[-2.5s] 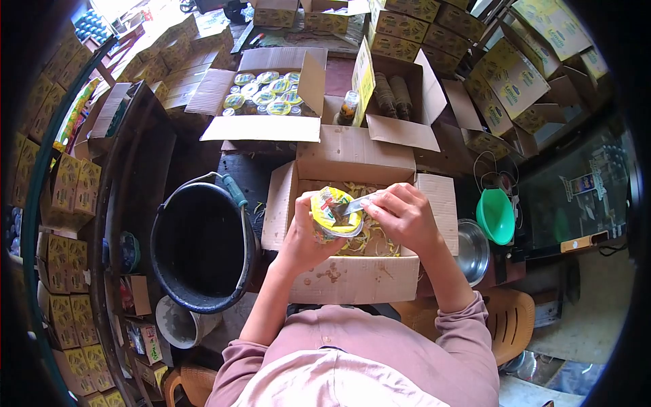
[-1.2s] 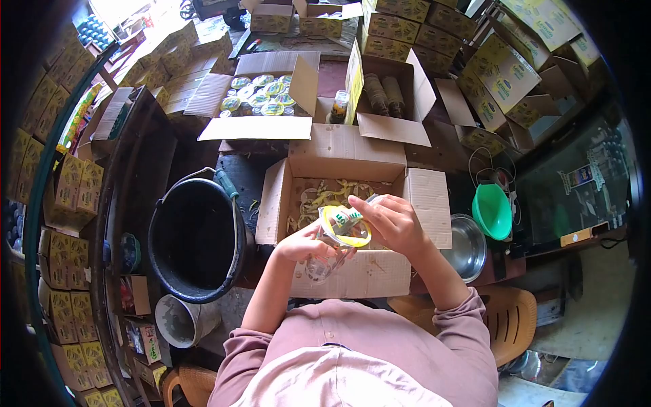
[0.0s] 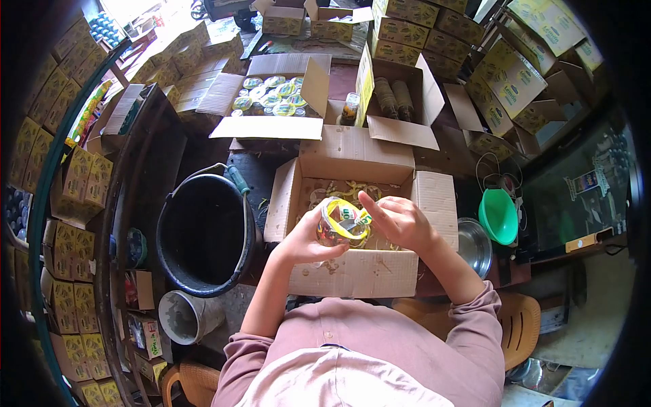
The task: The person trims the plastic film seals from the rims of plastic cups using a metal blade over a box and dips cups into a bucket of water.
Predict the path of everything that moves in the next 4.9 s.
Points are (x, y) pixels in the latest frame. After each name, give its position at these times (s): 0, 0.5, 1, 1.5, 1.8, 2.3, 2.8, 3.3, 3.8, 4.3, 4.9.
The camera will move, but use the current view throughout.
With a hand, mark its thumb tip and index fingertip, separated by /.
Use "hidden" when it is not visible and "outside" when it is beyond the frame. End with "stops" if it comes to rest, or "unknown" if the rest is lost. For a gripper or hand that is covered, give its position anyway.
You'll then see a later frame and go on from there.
clear plastic cup with yellow rim: (342, 224) (345, 226) (343, 228) (338, 217) (342, 222) (349, 229) (349, 229) (347, 223) (345, 221) (347, 219) (355, 225)
metal cutter blade: (356, 219) (356, 219) (355, 214) (366, 206) (372, 210) (368, 219) (356, 223) (354, 221) (353, 220) (362, 214) (364, 218)
yellow printed film seal: (348, 216) (348, 216) (344, 205) (345, 218) (345, 218) (353, 223) (356, 221) (353, 221) (352, 212) (353, 212) (361, 218)
left hand: (346, 247)/(348, 210) (344, 254)/(359, 224) (333, 248)/(359, 219) (340, 243)/(334, 196) (352, 240)/(333, 203) (359, 251)/(343, 207) (351, 252)/(350, 212) (347, 252)/(353, 218) (348, 246)/(340, 198) (356, 239)/(341, 203) (359, 250)/(357, 213)
right hand: (371, 219)/(360, 191) (368, 218)/(358, 191) (366, 217)/(356, 192) (382, 210)/(372, 192) (385, 218)/(381, 210) (381, 223)/(380, 221) (376, 225)/(376, 220) (371, 221)/(359, 200) (384, 212)/(382, 210) stops

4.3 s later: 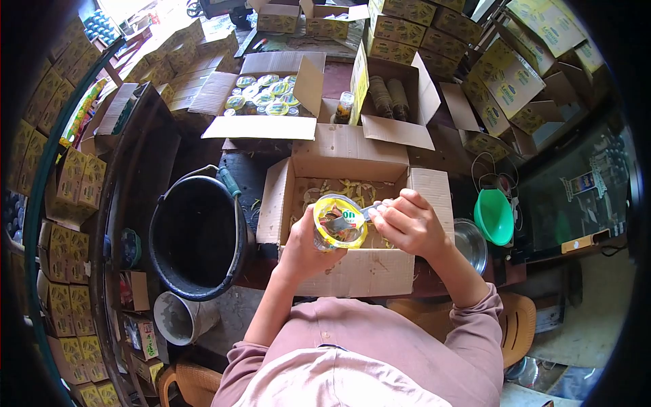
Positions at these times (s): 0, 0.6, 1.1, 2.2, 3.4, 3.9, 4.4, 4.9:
metal cutter blade: (354, 219) (356, 223) (354, 225) (351, 231) (353, 227) (352, 228) (356, 226) (382, 207)
yellow printed film seal: (345, 217) (354, 223) (357, 229) (355, 233) (355, 231) (352, 233) (348, 234) (344, 224)
left hand: (349, 244)/(333, 208) (351, 255)/(350, 218) (349, 264)/(356, 226) (342, 267)/(354, 229) (337, 266)/(353, 227) (333, 268)/(353, 238) (328, 269)/(351, 240) (332, 258)/(340, 219)
right hand: (381, 219)/(378, 219) (378, 222)/(376, 218) (375, 222)/(373, 218) (374, 226)/(370, 225) (378, 228)/(376, 223) (371, 224)/(371, 225) (372, 224)/(376, 222) (408, 201)/(411, 201)

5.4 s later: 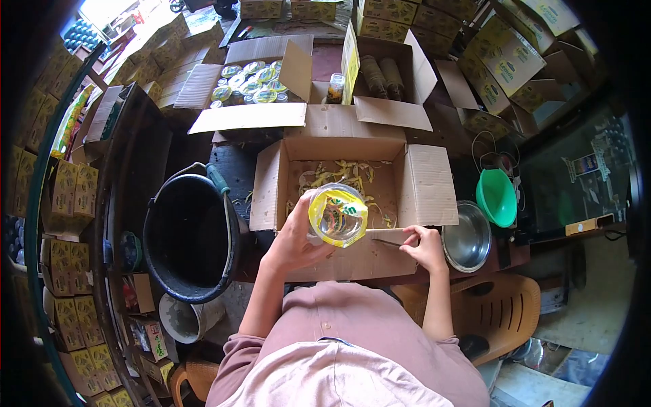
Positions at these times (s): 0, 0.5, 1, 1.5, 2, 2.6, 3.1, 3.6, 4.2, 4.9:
clear plastic cup with yellow rim: (337, 215) (347, 222) (327, 203) (316, 205) (310, 183) (303, 190) (303, 204) (323, 230) (313, 263) (302, 274)
metal cutter blade: (391, 243) (390, 242) (389, 240) (387, 237) (387, 237) (387, 237) (387, 237) (387, 237) (383, 240) (401, 226)
yellow printed film seal: (337, 212) (352, 215) (331, 205) (315, 209) (314, 193) (372, 198) hidden hidden hidden hidden
left hand: (336, 243)/(320, 191) (343, 237)/(336, 197) (339, 217)/(322, 182) (339, 206)/(323, 179) (324, 193)/(308, 170) (319, 200)/(304, 170) (317, 217)/(296, 187) (321, 257)/(330, 208) (309, 304)/(323, 231) (302, 318)/(313, 253)
right hand: (404, 248)/(405, 232) (363, 211)/(368, 190) (325, 198)/(328, 191) (312, 198)/(316, 197) (316, 213)/(312, 207) (381, 188)/(377, 198) (378, 198)/(376, 185) (397, 240)/(393, 223) (395, 243)/(390, 226) (403, 215)/(398, 209)

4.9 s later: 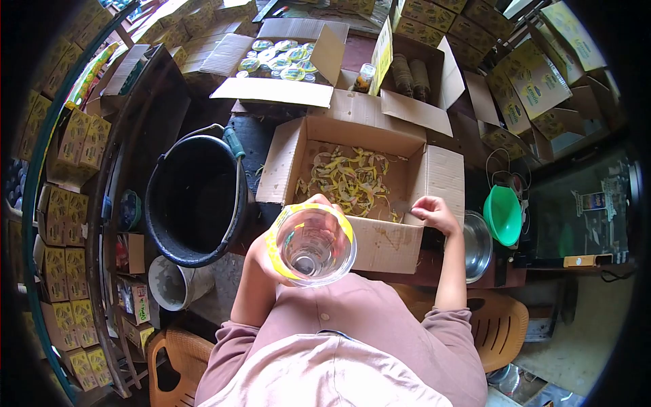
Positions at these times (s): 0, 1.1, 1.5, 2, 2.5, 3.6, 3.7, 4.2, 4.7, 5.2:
clear plastic cup with yellow rim: (312, 245) (332, 245) (332, 236) (333, 232) (332, 234) (334, 234) (336, 235) (337, 229) (341, 233) (345, 235)
metal cutter blade: (417, 215) (367, 165) (363, 120) (352, 124) (361, 144) (343, 80) (345, 65) (369, 72) (364, 81) (365, 102)
left hand: (304, 291)/(327, 225) (327, 288)/(341, 206) (327, 281)/(341, 194) (331, 278)/(347, 204) (325, 272)/(346, 212) (326, 275)/(355, 218) (325, 274)/(355, 219) (326, 268)/(360, 223) (324, 271)/(361, 235) (327, 274)/(370, 236)
right hand: (413, 212)/(409, 205) (398, 237)/(397, 227) (392, 234)/(388, 223) (387, 230)/(379, 220) (387, 229)/(383, 213) (382, 232)/(380, 205) (384, 230)/(381, 204) (385, 227)/(382, 203) (381, 223)/(379, 200) (376, 224)/(377, 200)

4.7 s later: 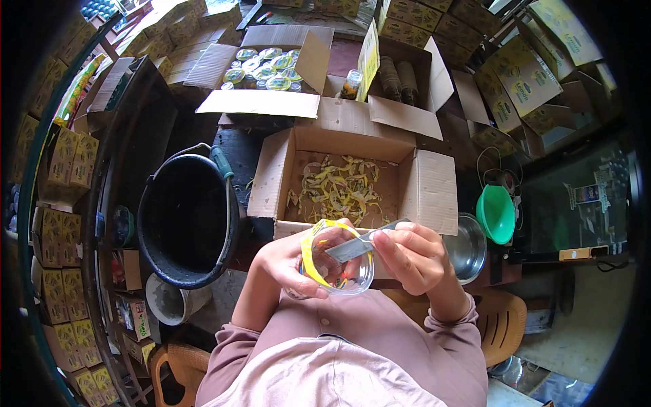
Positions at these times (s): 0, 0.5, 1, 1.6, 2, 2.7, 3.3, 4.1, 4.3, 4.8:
clear plastic cup with yellow rim: (335, 259) (338, 262) (334, 255) (326, 228) (296, 225) (291, 211) (334, 208) stops
metal cutter blade: (354, 247) (353, 248) (360, 235) (396, 187) (399, 171) (360, 190) (400, 197) (388, 221) (379, 224) (377, 215)
left hand: (320, 299)/(355, 259) (322, 302)/(363, 260) (312, 291)/(360, 256) (318, 261)/(344, 199) (259, 227)/(340, 219) (261, 202)/(335, 198) (348, 241)/(326, 173) (347, 233)/(324, 176) (351, 230)/(309, 179) (356, 229)/(310, 188)
right hand: (373, 247)/(371, 230) (369, 249)/(369, 231) (376, 238)/(376, 217) (394, 188)/(404, 159) (397, 183)/(411, 149) (365, 203)/(359, 151) (391, 205)/(402, 201) (373, 226)/(389, 226) (368, 226)/(383, 229) (366, 218)/(376, 217)

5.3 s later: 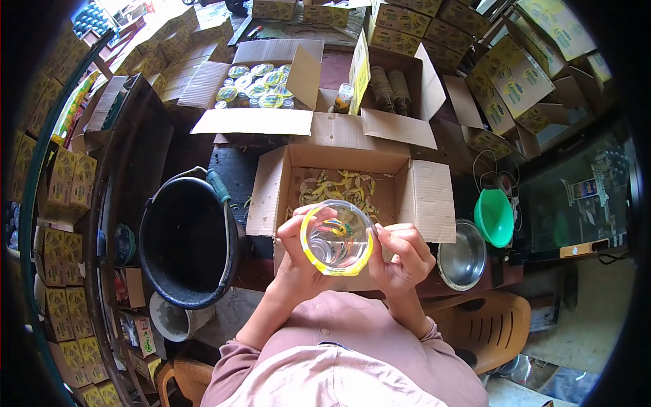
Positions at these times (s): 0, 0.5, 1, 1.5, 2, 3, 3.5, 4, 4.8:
clear plastic cup with yellow rim: (337, 238) (339, 248) (338, 248) (339, 251) (345, 253) (342, 251) (336, 248) (333, 242) (337, 247)
metal cutter blade: (374, 228) (363, 242) (374, 235) (360, 240) (367, 237) (376, 233) (381, 232) (373, 237) (373, 234)
left hand: (356, 261)/(315, 222) (357, 266)/(320, 227) (356, 268)/(318, 227) (355, 268)/(316, 233) (360, 267)/(320, 238) (358, 272)/(322, 228) (353, 276)/(321, 223) stops
right hand: (370, 232)/(376, 233) (373, 247)/(373, 245) (372, 243)/(381, 241) (377, 246)/(376, 245) (379, 243)/(378, 243) (373, 240)/(381, 243) (378, 239)/(386, 237) (367, 243)/(378, 243) (368, 236)/(377, 238)

